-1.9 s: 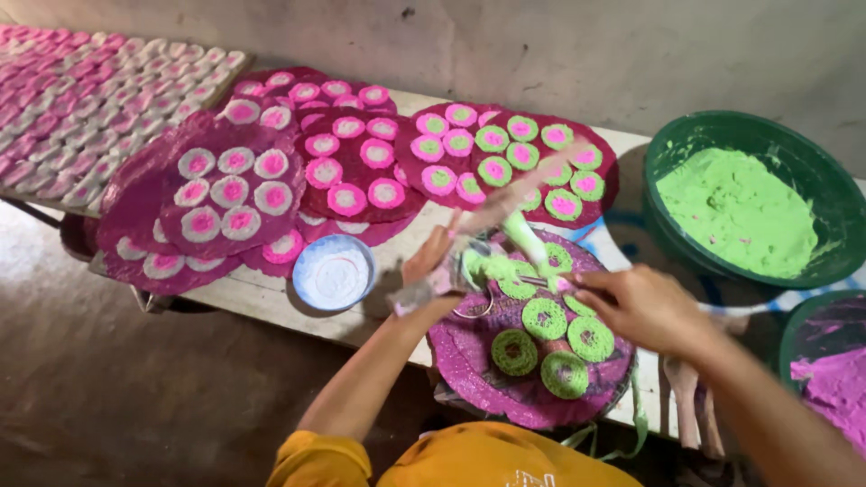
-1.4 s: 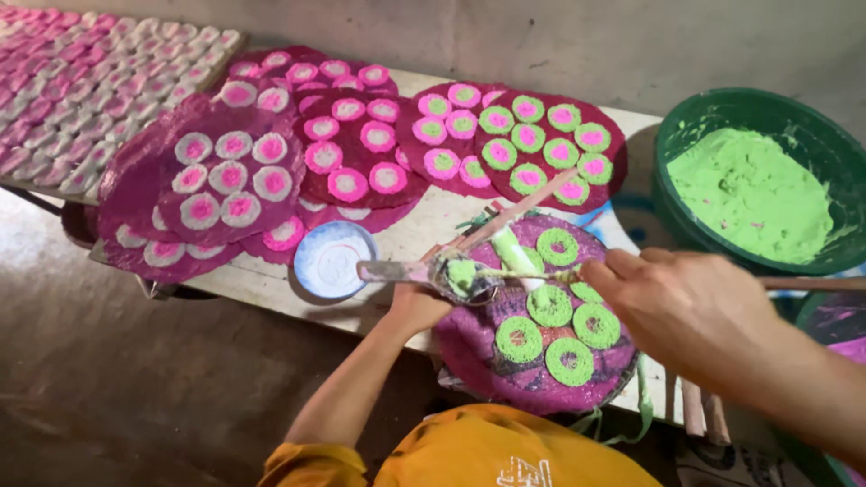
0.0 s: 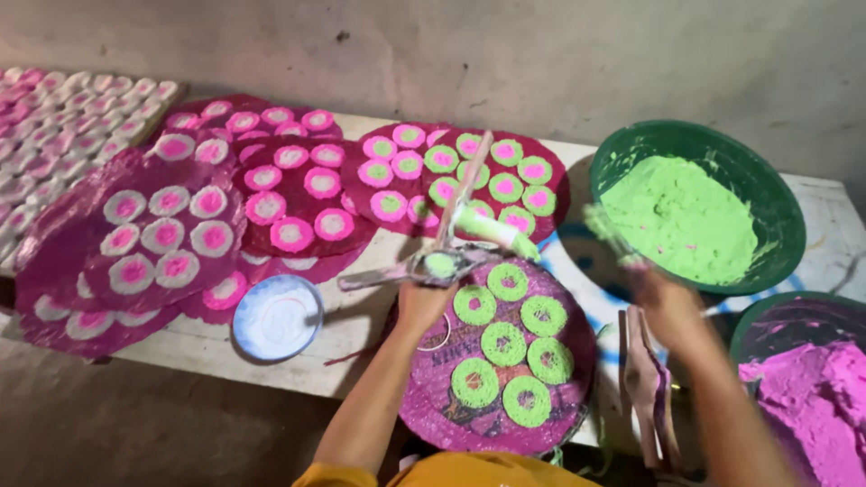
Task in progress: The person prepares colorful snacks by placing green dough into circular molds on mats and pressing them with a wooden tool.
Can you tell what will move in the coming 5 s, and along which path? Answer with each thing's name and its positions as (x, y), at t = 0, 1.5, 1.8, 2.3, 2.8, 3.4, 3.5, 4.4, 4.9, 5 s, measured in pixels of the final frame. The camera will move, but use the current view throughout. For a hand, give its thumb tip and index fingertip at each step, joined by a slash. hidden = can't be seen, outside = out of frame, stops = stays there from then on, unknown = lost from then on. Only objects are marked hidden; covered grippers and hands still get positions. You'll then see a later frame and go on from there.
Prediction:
wooden dough press with brass barrel and green dough: (440, 262) (473, 337) (509, 337) (574, 336) (481, 364) (450, 340) (457, 342) (482, 342) (573, 316) (581, 317)
long wooden spatula with green dough: (629, 257) (714, 252) stops
thin white ring mold: (432, 331) hidden hidden (453, 352) (438, 350) (438, 350) (438, 350) (438, 350) (445, 351) (442, 337)
left hand: (458, 282)/(446, 262) (477, 366)/(482, 339) (469, 359)/(473, 300) (451, 384)/(457, 319) (383, 301)/(422, 276) (357, 300)/(376, 299) (366, 304)/(384, 302) (398, 295)/(426, 292) (451, 389)/(445, 314) (450, 371)/(437, 299)
right hand: (640, 289)/(637, 274) (497, 368)/(514, 277) (549, 412)/(526, 362) (578, 411)/(555, 360) (537, 371)/(520, 406) (480, 339)/(513, 389) (486, 339)/(522, 391) (525, 347)/(546, 387) (622, 340)/(577, 356) (635, 343)/(582, 357)

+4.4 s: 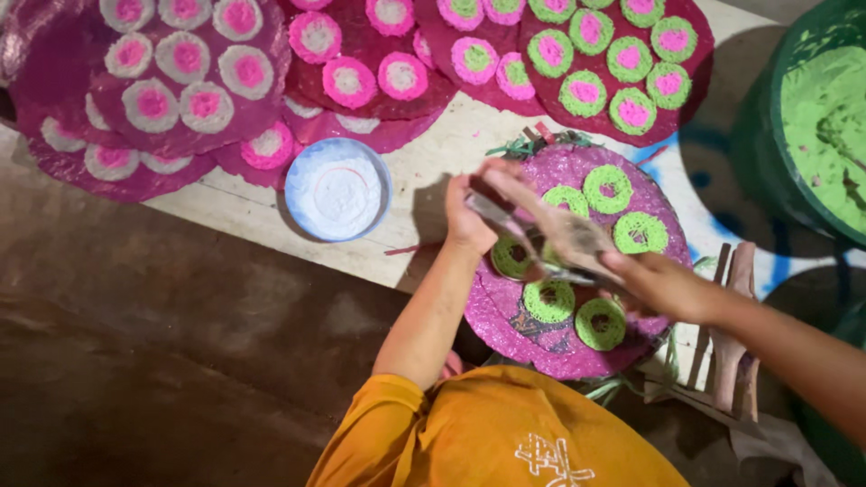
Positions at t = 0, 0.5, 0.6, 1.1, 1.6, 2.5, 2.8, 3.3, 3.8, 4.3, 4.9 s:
wooden dough press with brass barrel and green dough: (562, 243) (698, 235) (715, 238) (664, 227) (528, 173) (519, 174) (580, 179) (757, 260) (851, 239) (674, 171) (392, 158)
thin white ring mold: (513, 257) (525, 252) (525, 237) (517, 194) (511, 201) (511, 201) (511, 201) (527, 198) (541, 173) (471, 277) (440, 328)
left hand: (470, 171)/(505, 172) (511, 284)/(521, 202) (515, 268)/(515, 183) (532, 197)/(508, 131) (403, 106)/(439, 127) (421, 102)/(442, 126) (491, 136)/(506, 129) (509, 231)/(527, 151) (504, 211)/(507, 134) (465, 304)/(438, 225) (443, 349)/(417, 269)
right hand: (612, 258)/(618, 300) (756, 279)/(673, 278) (780, 289)/(682, 282) (694, 264)/(655, 289) (561, 191)/(584, 236) (547, 193)/(555, 212) (632, 200)/(636, 243) (774, 320)/(701, 295) (817, 278)/(762, 283) (650, 207)/(682, 200) (419, 198)/(430, 175)

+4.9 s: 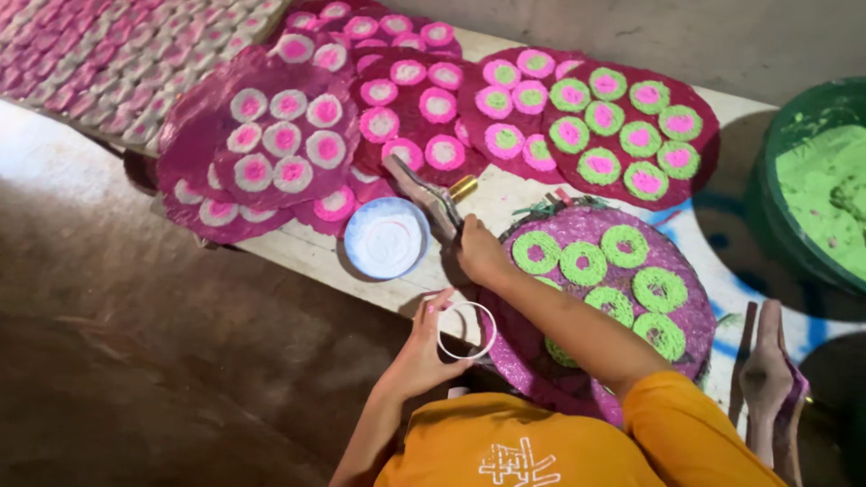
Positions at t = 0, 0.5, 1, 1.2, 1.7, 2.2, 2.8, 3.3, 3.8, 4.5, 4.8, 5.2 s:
wooden dough press with brass barrel and pink dough: (771, 381) (795, 368) (698, 293) (607, 278) (568, 265) (578, 263) (621, 267) outside (667, 366) (692, 361) (666, 332) (601, 290)
thin white ring mold: (465, 330) (464, 280) (456, 278) stops
left hand: (470, 365)/(450, 290) (468, 306)/(442, 255) (610, 237)/(623, 218) (560, 193)/(569, 209) (521, 204)/(524, 225) (530, 237)/(540, 242) (607, 304)/(615, 264) (657, 458)/(661, 438) (560, 298)/(567, 299) (647, 386)/(661, 392) (633, 358)/(642, 353) (589, 327)/(592, 313)
right hand: (456, 244)/(467, 225) (743, 342)/(795, 329) (712, 347)/(689, 360) (644, 291)/(635, 338) (598, 280)/(603, 294) (610, 279)/(611, 304) (653, 318)/(652, 308) outside outside outside/(851, 433) outside outside

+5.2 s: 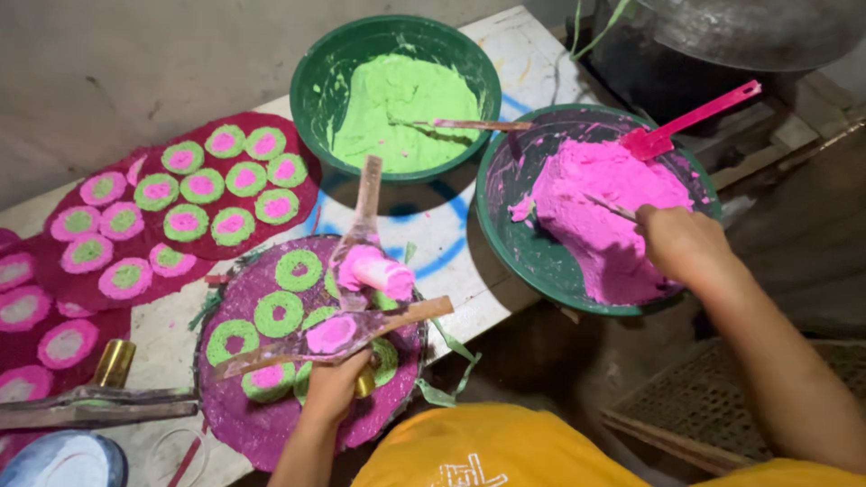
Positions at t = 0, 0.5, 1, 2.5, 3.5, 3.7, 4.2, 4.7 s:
wooden dough press with brass barrel and pink dough: (344, 322) (349, 335) (352, 282) (249, 299) (311, 322) (310, 334) (283, 337) (210, 316)
long wooden spatula with pink dough: (625, 214) (597, 237) (568, 244) (283, 366) (247, 389) (251, 406) (242, 404) (230, 414)
left hand: (370, 351)/(365, 336) (376, 359)/(370, 342) (380, 282)/(367, 251) (253, 308)/(201, 277) (324, 347)/(323, 330) (308, 359)/(310, 354) (283, 350)/(271, 333) (214, 316)/(157, 301)
right hand: (651, 233)/(648, 227) (610, 242)/(610, 239) (635, 236)/(616, 230) (374, 321)/(369, 307) (320, 350)/(316, 339) (331, 370)/(316, 359) (337, 349)/(318, 339) (335, 370)/(310, 350)

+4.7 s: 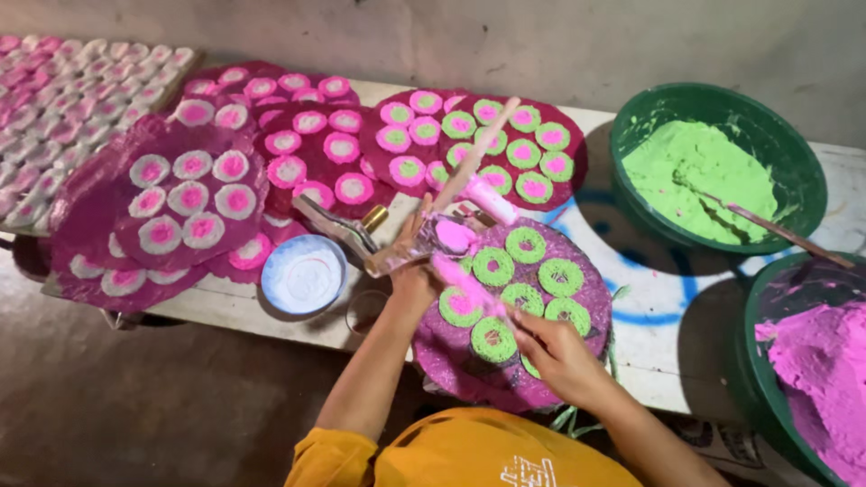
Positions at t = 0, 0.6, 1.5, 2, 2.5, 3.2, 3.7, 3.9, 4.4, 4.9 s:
wooden dough press with brass barrel and pink dough: (452, 233) (500, 232) (571, 346) (566, 311) (540, 338) (552, 327) (565, 314) (568, 312) (554, 268) (534, 266)
long wooden spatula with pink dough: (498, 308) (709, 308) hidden hidden hidden hidden hidden hidden hidden hidden
left hand: (457, 235)/(429, 199) (512, 252)/(502, 233) (568, 372)/(562, 335) (540, 315)/(560, 274) (446, 276)/(470, 273) (465, 250)/(493, 251) (488, 243)/(505, 252) (491, 246)/(508, 254) (474, 200)/(489, 203) (461, 211)/(473, 219)
right hand: (518, 337)/(505, 308) (721, 359)/(714, 333) (615, 368)/(627, 343) (650, 334)/(576, 356) (591, 351)/(587, 398) (607, 356)/(591, 391) (605, 340)/(604, 380) (610, 336)/(612, 386) (607, 291)/(607, 334) (566, 284)/(580, 325)

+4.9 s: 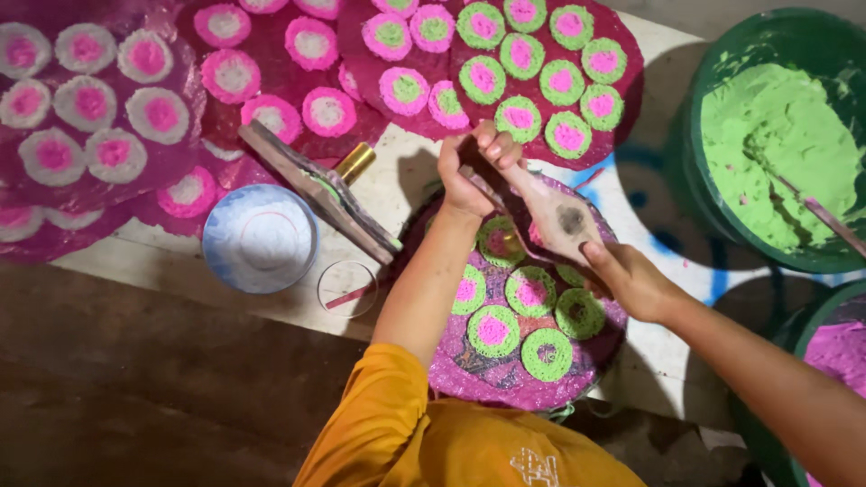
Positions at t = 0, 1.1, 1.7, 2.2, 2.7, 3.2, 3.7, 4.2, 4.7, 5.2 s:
wooden dough press with brass barrel and pink dough: (552, 219) (484, 208) (719, 317) (745, 339) (589, 309) (528, 312) (533, 324) (588, 323) (596, 318) (632, 298)
round tray with purple mat and green dough rings: (509, 291) (509, 291) (520, 291) (544, 312) (530, 287) stops
left hand: (464, 131)/(481, 147) (380, 123)/(406, 138) (435, 363)/(417, 337) (446, 328)/(422, 278) (505, 238)/(520, 205) (428, 223)/(456, 251) (442, 225)/(471, 254) (512, 222)/(528, 252) (535, 209)/(549, 240) (569, 196)/(578, 223)
right hand: (589, 245)/(590, 287) (523, 231)/(528, 252) (765, 400)/(661, 341) (778, 417)/(681, 360) (632, 345)/(595, 373) (558, 337)/(564, 359) (570, 342)/(561, 373) (616, 353)/(612, 366) (627, 338)/(612, 373) (662, 329)/(654, 324)

